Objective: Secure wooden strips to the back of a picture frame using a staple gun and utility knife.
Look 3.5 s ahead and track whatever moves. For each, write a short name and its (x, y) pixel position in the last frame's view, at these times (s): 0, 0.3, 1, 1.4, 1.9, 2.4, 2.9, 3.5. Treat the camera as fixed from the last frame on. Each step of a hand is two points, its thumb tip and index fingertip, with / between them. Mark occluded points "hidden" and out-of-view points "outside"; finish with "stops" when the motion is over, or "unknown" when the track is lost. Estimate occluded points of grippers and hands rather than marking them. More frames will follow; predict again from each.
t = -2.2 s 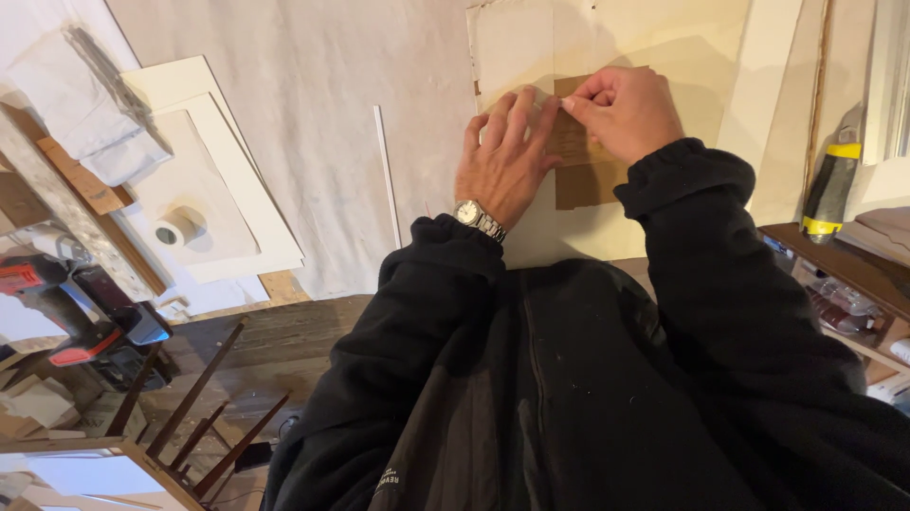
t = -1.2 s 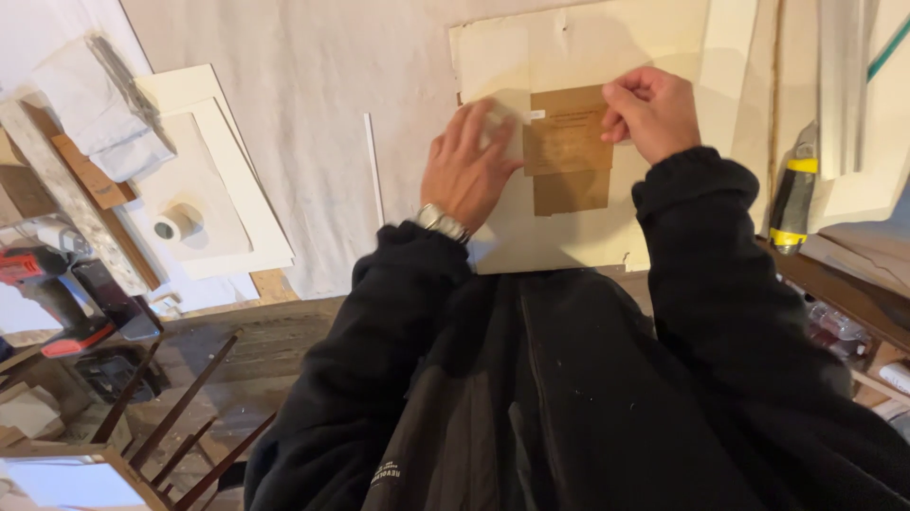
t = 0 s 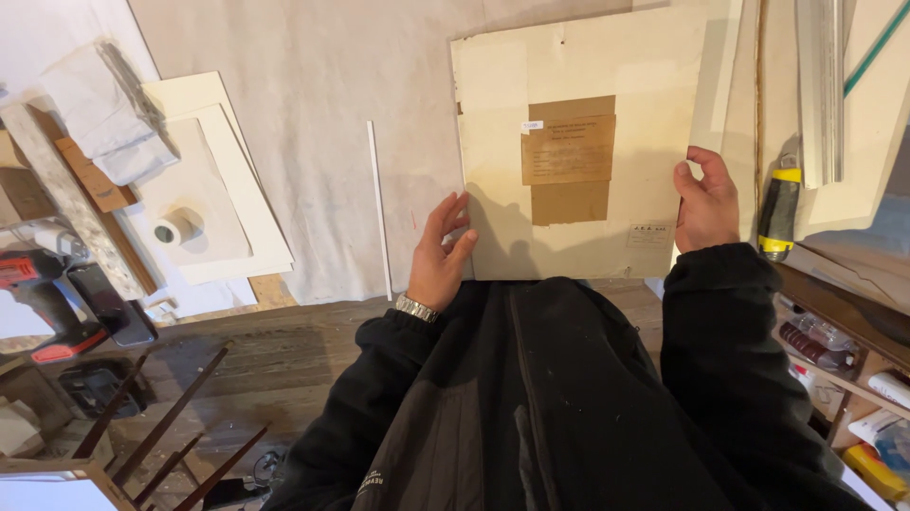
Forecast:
cream backing board with brown label: (573, 149) (578, 150) outside outside outside outside outside outside
left hand: (474, 235)/(452, 194) (476, 237)/(457, 192) (342, 166)/(338, 154) (293, 93)/(284, 77) outside outside outside outside
right hand: (680, 167)/(679, 152) (689, 166)/(676, 156) outside outside outside outside outside outside

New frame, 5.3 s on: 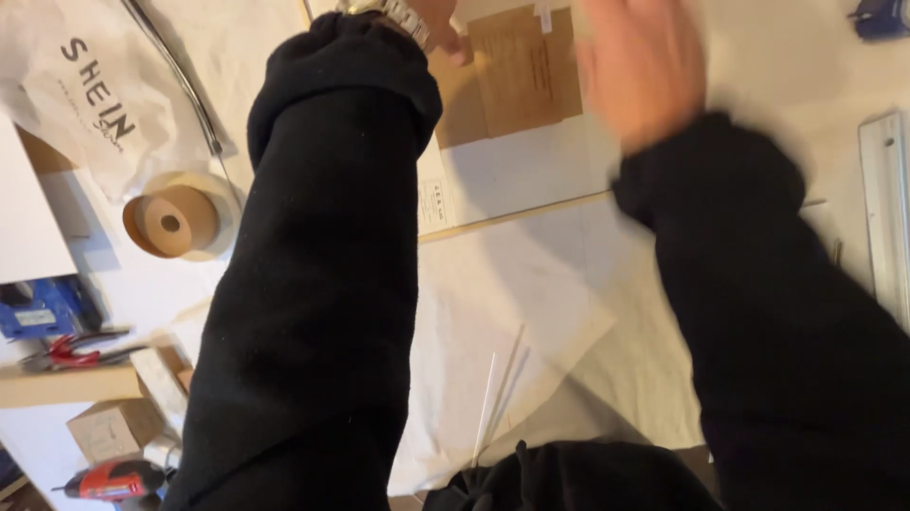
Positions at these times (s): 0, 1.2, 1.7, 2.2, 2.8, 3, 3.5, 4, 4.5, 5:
cream backing board with brown label: (509, 82) (522, 104) (541, 177) (559, 320) (544, 375) (545, 368) (541, 346) stops
light wooden picture frame: (509, 82) (522, 104) (541, 177) (559, 320) (544, 375) (545, 368) (541, 346) stops
left hand: (395, 102)/(375, 25) (439, 129)/(423, 102) (433, 115)/(415, 104) (453, 340)/(437, 314) (469, 457)/(454, 440) (470, 457)/(455, 437) (454, 455)/(434, 419) (451, 380)/(421, 330) (477, 467)/(463, 421) (474, 470)/(464, 425)

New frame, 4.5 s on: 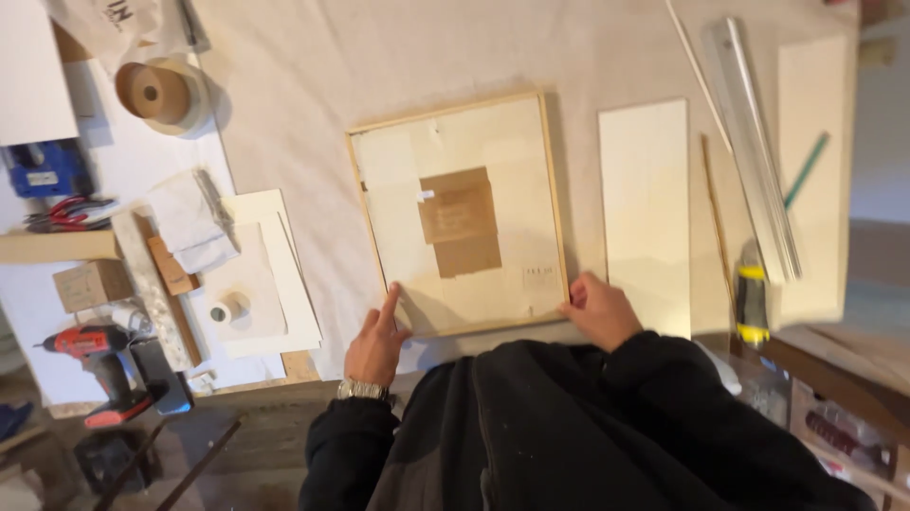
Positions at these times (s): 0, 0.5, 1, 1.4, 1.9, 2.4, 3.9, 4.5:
blue staple gun: (48, 168) (48, 168) (48, 168) (7, 175) outside (205, 270) (517, 318) (446, 213)
wooden moulding strip with mottled white face: (156, 291) (156, 291) (156, 291) (156, 291) (156, 291) (156, 291) (100, 318) (328, 199)
left hand: (406, 334)/(392, 282) (403, 338)/(393, 286) (278, 279)/(271, 271) (62, 187)/outside (14, 165)/outside (233, 294)/(239, 263) (146, 351)/(93, 371) (336, 235)/(308, 215)
right hand: (559, 305)/(573, 297) (561, 311)/(575, 301) (550, 304)/(565, 293) (560, 315)/(578, 298) (557, 313)/(574, 305) (480, 324)/(492, 276) (503, 357)/(515, 336) (435, 249)/(451, 232)

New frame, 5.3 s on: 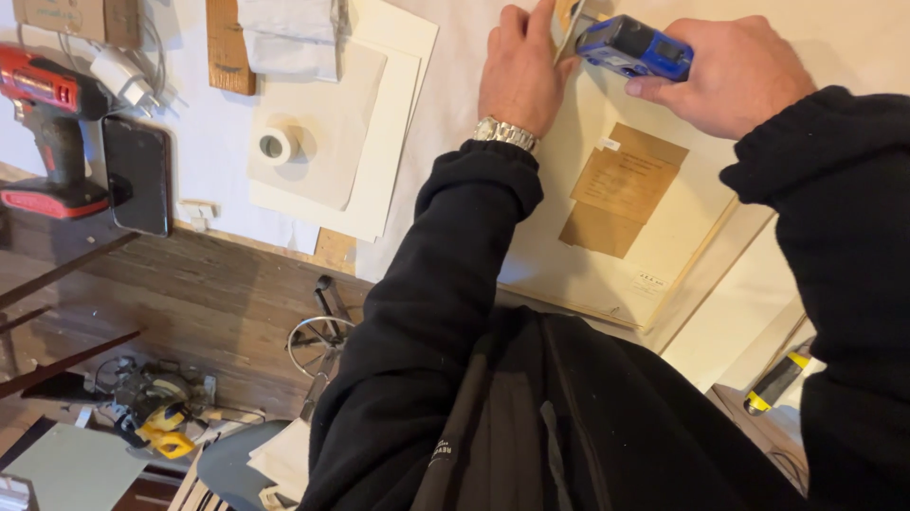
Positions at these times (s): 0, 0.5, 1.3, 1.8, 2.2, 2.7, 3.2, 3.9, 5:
blue staple gun: (634, 50) (629, 50) (630, 57) (605, 233) (521, 289) (513, 284) (513, 286) (555, 333) (578, 274)
wooden moulding strip with mottled white face: (560, 35) (563, 32) (566, 51) (478, 243) (463, 249) (459, 249) (462, 250) (451, 295) (879, 192)
left hand: (571, 64)/outside (573, 62)/(552, 2) (577, 61)/(554, 16) (489, 237)/(473, 185) (475, 268)/(458, 218) (473, 266)/(459, 217) (473, 267)/(460, 219) (466, 256)/(447, 227) (583, 298)/(590, 272)
right hand: (633, 92)/(668, 69) (631, 88)/(673, 79) (626, 86)/(651, 57) (597, 261)/(639, 265) (522, 318)/(545, 298) (521, 313)/(539, 293) (523, 316)/(541, 297) (552, 357)/(579, 283) (747, 176)/(786, 184)

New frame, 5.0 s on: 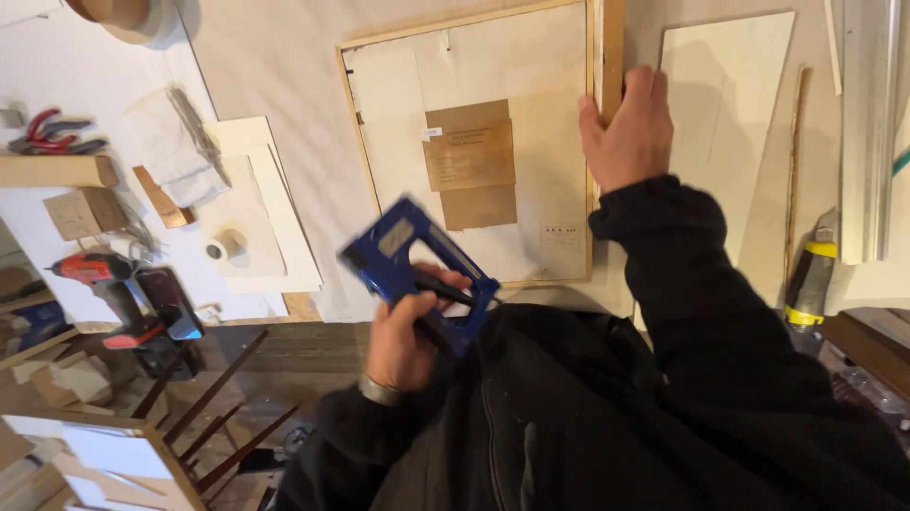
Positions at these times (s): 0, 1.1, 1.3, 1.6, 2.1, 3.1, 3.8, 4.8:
blue staple gun: (417, 274) (526, 44) (526, 44) (526, 41) (508, 66) (534, 284) (532, 279) (535, 221)
wooden moulding strip with mottled white face: (610, 78) (607, 3) (600, 7) (599, 9) (594, 90) (601, 211) (597, 204) (615, 173)
left hand: (427, 292)/(436, 267) (483, 62)/(486, 46) (482, 53)/(480, 51) (485, 55)/(473, 59) (483, 93)/(465, 89) (498, 298)/(495, 285) (501, 297)/(499, 285) (502, 232)/(500, 219)
right hand: (587, 103)/(627, 89) (565, 43)/(601, 22) (563, 46)/(597, 23) (562, 47)/(597, 27) (558, 93)/(587, 66) (575, 281)/(602, 256) (567, 262)/(597, 257) (577, 218)/(607, 210)

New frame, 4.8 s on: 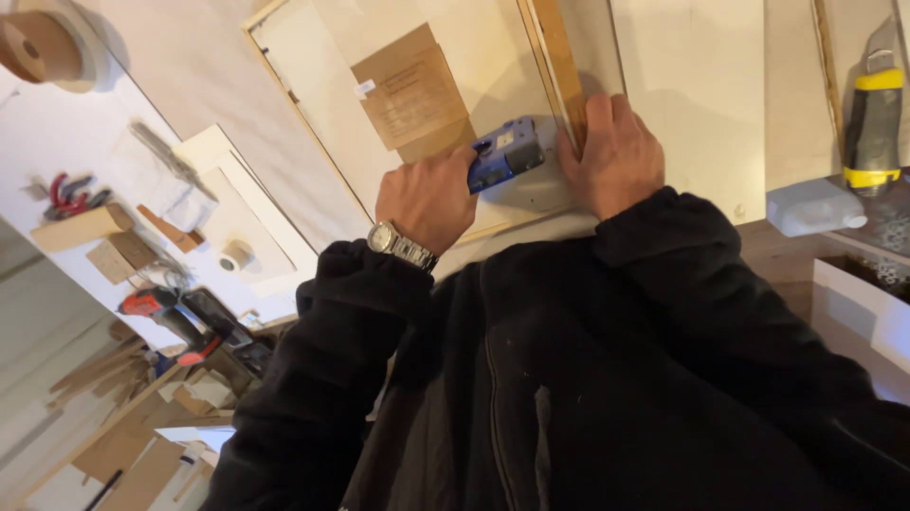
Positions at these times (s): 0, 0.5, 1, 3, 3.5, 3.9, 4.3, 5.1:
blue staple gun: (503, 155) (505, 133) (495, 95) (352, 247) (318, 242) (424, 162) (382, 169) (383, 164)
wooden moulding strip with mottled white face: (563, 71) (554, 54) (549, 37) (190, 118) (163, 209) (163, 209) (270, 176) (259, 176)
left hand: (469, 177)/(466, 163) (468, 164)/(466, 150) (456, 122)/(452, 110) (360, 302)/(367, 267) (338, 288)/(336, 241) (375, 227)/(328, 194) (376, 173)/(328, 156) (370, 178)/(326, 159)
right hand: (561, 136)/(590, 116) (547, 108)/(578, 93) (540, 73)/(569, 43) (231, 55)/(260, 46) (315, 160)/(316, 147) (419, 198)/(432, 173) (392, 197)/(405, 164) (389, 183)/(412, 156)

